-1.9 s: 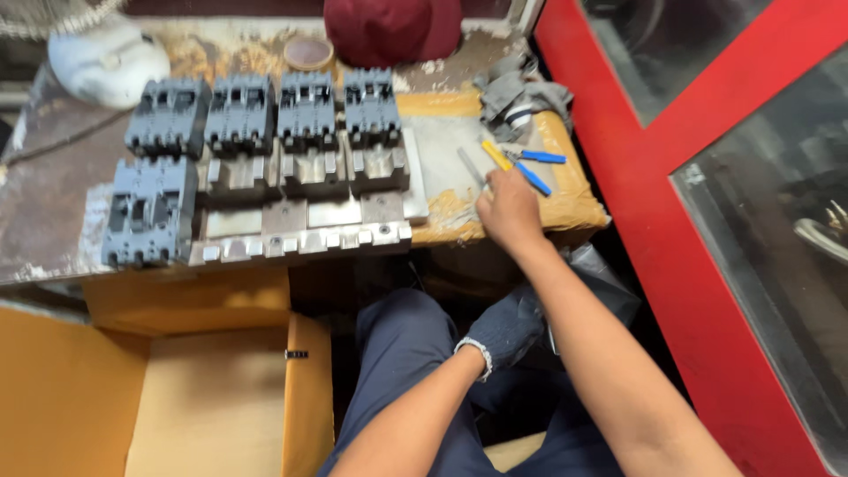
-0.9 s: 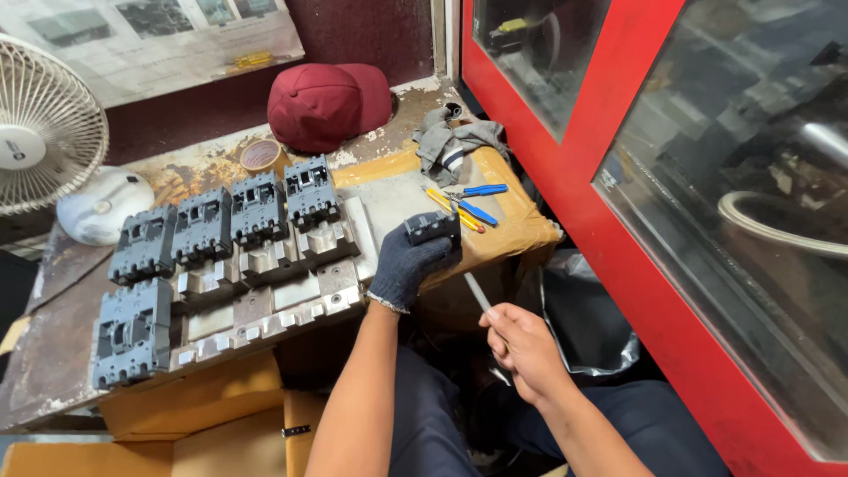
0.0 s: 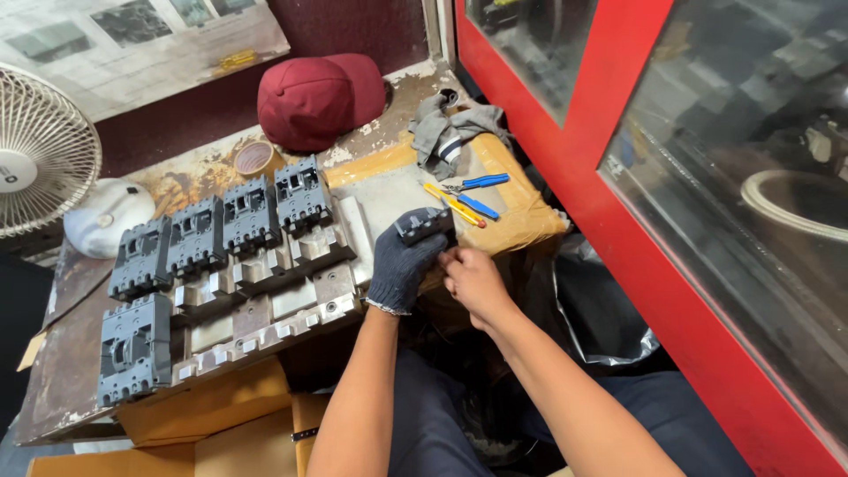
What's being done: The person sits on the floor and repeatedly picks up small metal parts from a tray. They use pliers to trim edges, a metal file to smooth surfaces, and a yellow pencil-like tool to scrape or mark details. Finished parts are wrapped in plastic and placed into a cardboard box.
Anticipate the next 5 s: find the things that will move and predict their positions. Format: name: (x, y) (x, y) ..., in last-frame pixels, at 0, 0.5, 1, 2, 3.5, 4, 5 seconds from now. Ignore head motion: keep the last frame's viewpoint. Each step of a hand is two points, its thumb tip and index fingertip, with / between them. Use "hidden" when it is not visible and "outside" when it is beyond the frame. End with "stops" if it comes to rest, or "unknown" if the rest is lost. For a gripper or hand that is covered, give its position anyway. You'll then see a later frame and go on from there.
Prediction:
flat metal file: (498, 303) (526, 320) (591, 301) (462, 276) (542, 358) (445, 272) (413, 243)
yellow utility knife: (454, 204) (454, 204) (454, 204) (454, 204) (454, 204) (454, 204) (478, 204)
gray plastic breaker housing: (427, 231) (437, 260) (556, 386) (428, 222) (424, 274) hidden hidden
left hand: (444, 236)/(441, 212) (450, 275)/(441, 242) (540, 422)/(525, 334) (440, 236)/(435, 200) (434, 281)/(428, 254) (512, 398)/(505, 380) (510, 357)/(498, 331)
right hand: (447, 261)/(449, 276) (531, 325)/(521, 332) (589, 320)/(576, 320) (469, 283)/(466, 301) (543, 369)/(535, 377) (451, 281)/(460, 282) (455, 228)/(454, 209)

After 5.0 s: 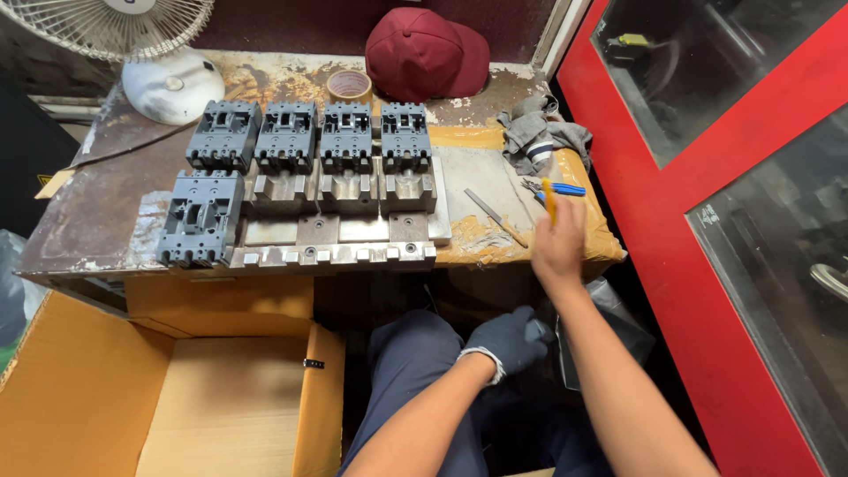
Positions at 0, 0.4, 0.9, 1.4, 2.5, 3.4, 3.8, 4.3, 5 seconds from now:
yellow utility knife: (550, 204) (558, 379) (539, 404) (549, 416) (562, 418) (525, 408) (524, 407) (518, 405) (509, 413)
gray plastic breaker housing: hidden (531, 321) (553, 360) (539, 351) (540, 368) (524, 352) (524, 352) (519, 348) (516, 334)
left hand: (543, 345)/(531, 320) (527, 294)/(542, 291) (560, 361)/(561, 343) (541, 332)/(554, 329) (519, 322)/(556, 338) (510, 316)/(533, 325) (509, 315)/(533, 325) (508, 313)/(529, 324) (510, 319)/(530, 301)
right hand: (545, 214)/(550, 197) (564, 382)/(552, 380) (542, 416)/(550, 423) (555, 428)/(545, 421) (557, 428)/(574, 418) (534, 409)/(531, 405) (533, 408)/(531, 403) (524, 414)/(516, 415) (515, 416)/(517, 400)

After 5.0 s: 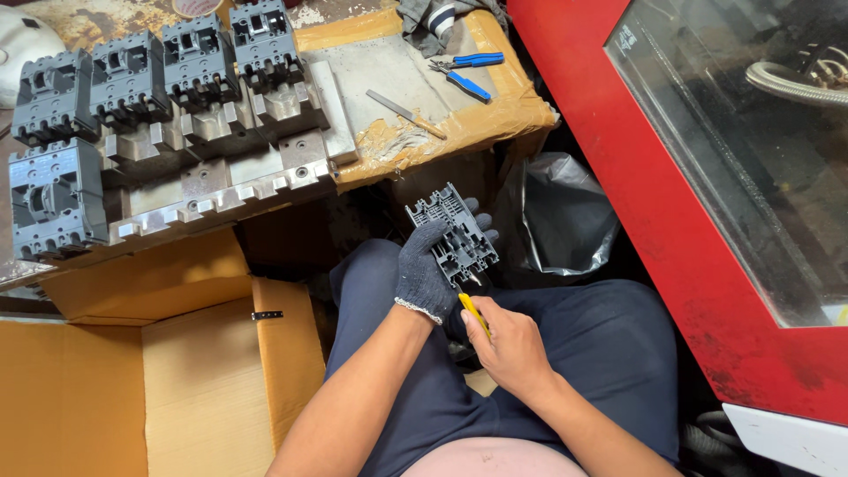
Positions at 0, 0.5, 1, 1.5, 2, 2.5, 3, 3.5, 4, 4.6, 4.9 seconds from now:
yellow utility knife: (474, 314) (468, 310) (502, 283) (503, 278) (517, 284) (503, 287) (497, 276) (524, 287) (534, 280) (556, 262) (502, 306)
gray plastic breaker housing: (453, 236) (450, 235) (452, 236) (454, 237) (461, 234) (477, 240) (485, 240) (477, 245) (484, 254) (483, 257) (471, 247)
left hand: (440, 223)/(462, 199) (437, 224)/(459, 200) (418, 210)/(450, 196) (422, 211)/(451, 199) (429, 215)/(465, 195) (455, 227)/(495, 203) (471, 242)/(485, 201) (452, 230)/(479, 191) (442, 229)/(496, 202) (464, 230)/(504, 219) (446, 218)/(483, 202)
right hand: (466, 314)/(467, 299) (461, 315)/(466, 307) (502, 290)/(504, 269) (505, 286)/(505, 270) (518, 289)/(504, 282) (503, 296)/(515, 301) (497, 286)/(511, 295) (524, 291)/(522, 284) (506, 288)/(520, 266) (554, 272)/(543, 282) (498, 307)/(499, 304)

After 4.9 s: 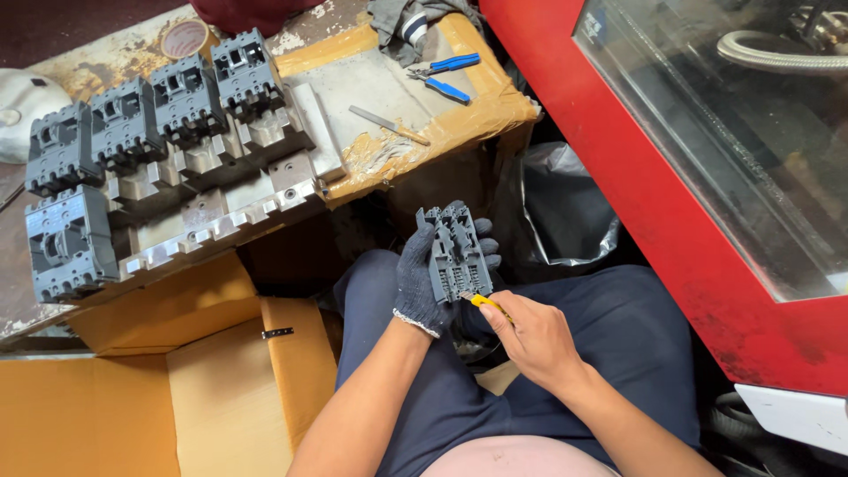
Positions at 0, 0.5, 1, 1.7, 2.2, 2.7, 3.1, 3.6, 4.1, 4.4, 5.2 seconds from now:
yellow utility knife: (490, 307) (459, 333) (495, 292) (522, 307) (483, 300) (481, 300) (498, 299) (518, 295) (531, 293) (502, 315) (515, 301)
gray plastic breaker housing: (454, 252) (445, 250) (444, 248) (442, 248) (442, 248) (443, 249) (439, 249) (454, 256) (461, 260) (490, 265) (210, 179)
left hand: (425, 226)/(462, 206) (416, 226)/(447, 205) (414, 228)/(443, 202) (418, 233)/(434, 199) (414, 231)/(437, 198) (415, 232)/(435, 200) (412, 235)/(433, 199) (416, 243)/(453, 197) (413, 241)/(457, 200) (446, 226)/(478, 224) (226, 193)/(151, 143)
right hand: (486, 309)/(488, 306) (466, 335)/(463, 330) (501, 301)/(488, 275) (513, 286)/(494, 275) (487, 305)/(482, 288) (483, 306)/(479, 288) (485, 302)/(477, 294) (493, 299)/(496, 279) (500, 298)/(507, 273) (493, 309)/(493, 285) (506, 294)/(496, 275)

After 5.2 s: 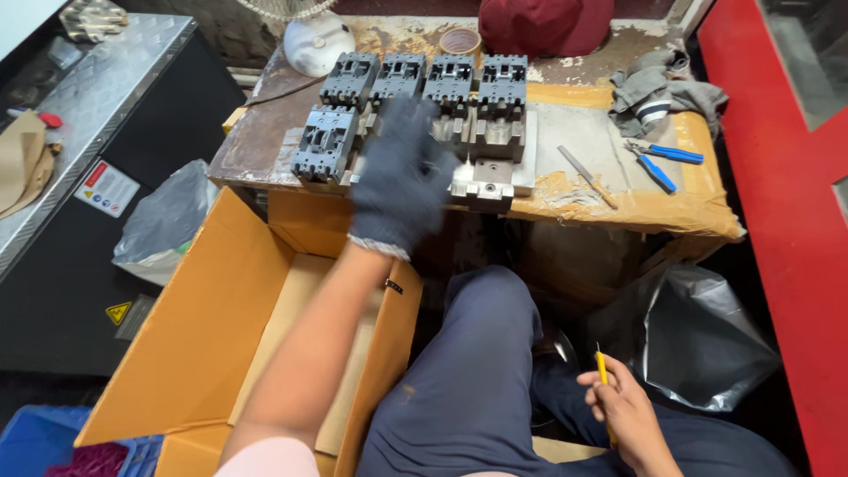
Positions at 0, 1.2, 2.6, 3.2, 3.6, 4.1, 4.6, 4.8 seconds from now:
yellow utility knife: (606, 391) (578, 365) (600, 171) stops
gray plastic breaker housing: (424, 146) (367, 152) (358, 146) (367, 157) (353, 149) stops
gray plastic breaker housing: (502, 82) (502, 82) (502, 82) (502, 82) (478, 82) (510, 34) (502, 155) (501, 149)
left hand: (450, 162)/(430, 103) (409, 138)/(384, 106) (414, 130)/(390, 111) (436, 127)/(411, 114) (498, 73)/(474, 60) (504, 58)/(498, 36) (482, 127)/(484, 132) (494, 139)/(487, 140)
right hand: (596, 379)/(593, 357) (574, 371)/(574, 352) (641, 214)/(627, 208) (582, 383)/(582, 376) (567, 387)/(567, 383) (573, 388)/(574, 383) (589, 346)/(584, 342) (591, 273)/(591, 263)

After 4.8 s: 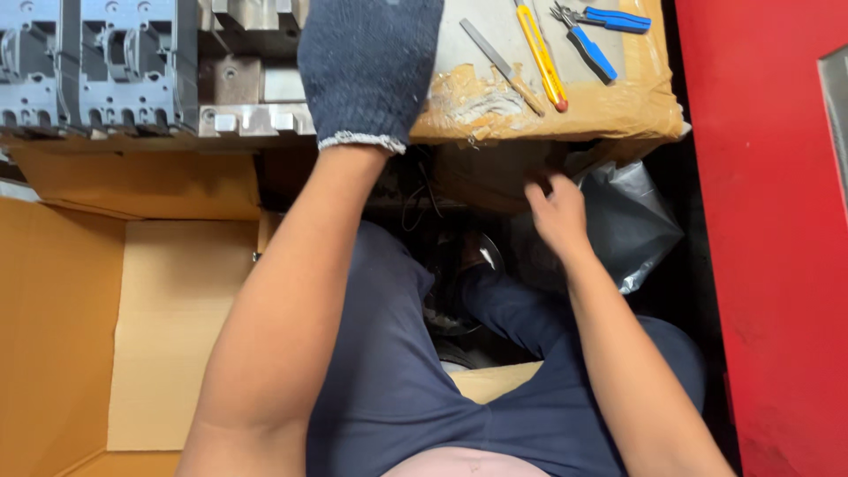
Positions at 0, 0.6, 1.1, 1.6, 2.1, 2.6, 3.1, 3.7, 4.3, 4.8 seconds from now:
gray plastic breaker housing: (417, 37) (412, 4) outside outside outside (473, 17) (506, 332) (507, 282) stops
small clear plastic bag: hidden hidden hidden hidden hidden (579, 268) (552, 310) (525, 291) (537, 287) (539, 280)
left hand: (404, 20)/(393, 22) outside outside outside outside (474, 46)/outside (492, 308)/(526, 311) (502, 277)/(517, 257) (491, 263)/(502, 258) (500, 268)/(509, 255)
right hand: (532, 189)/(532, 176) (497, 170)/(502, 148) (517, 162)/(523, 142) (507, 165)/(512, 138) (525, 149)/(531, 134) (601, 292)/(585, 268) (560, 334)/(540, 310) (525, 307)/(517, 303) (559, 284)/(540, 296) (548, 280)/(530, 284)

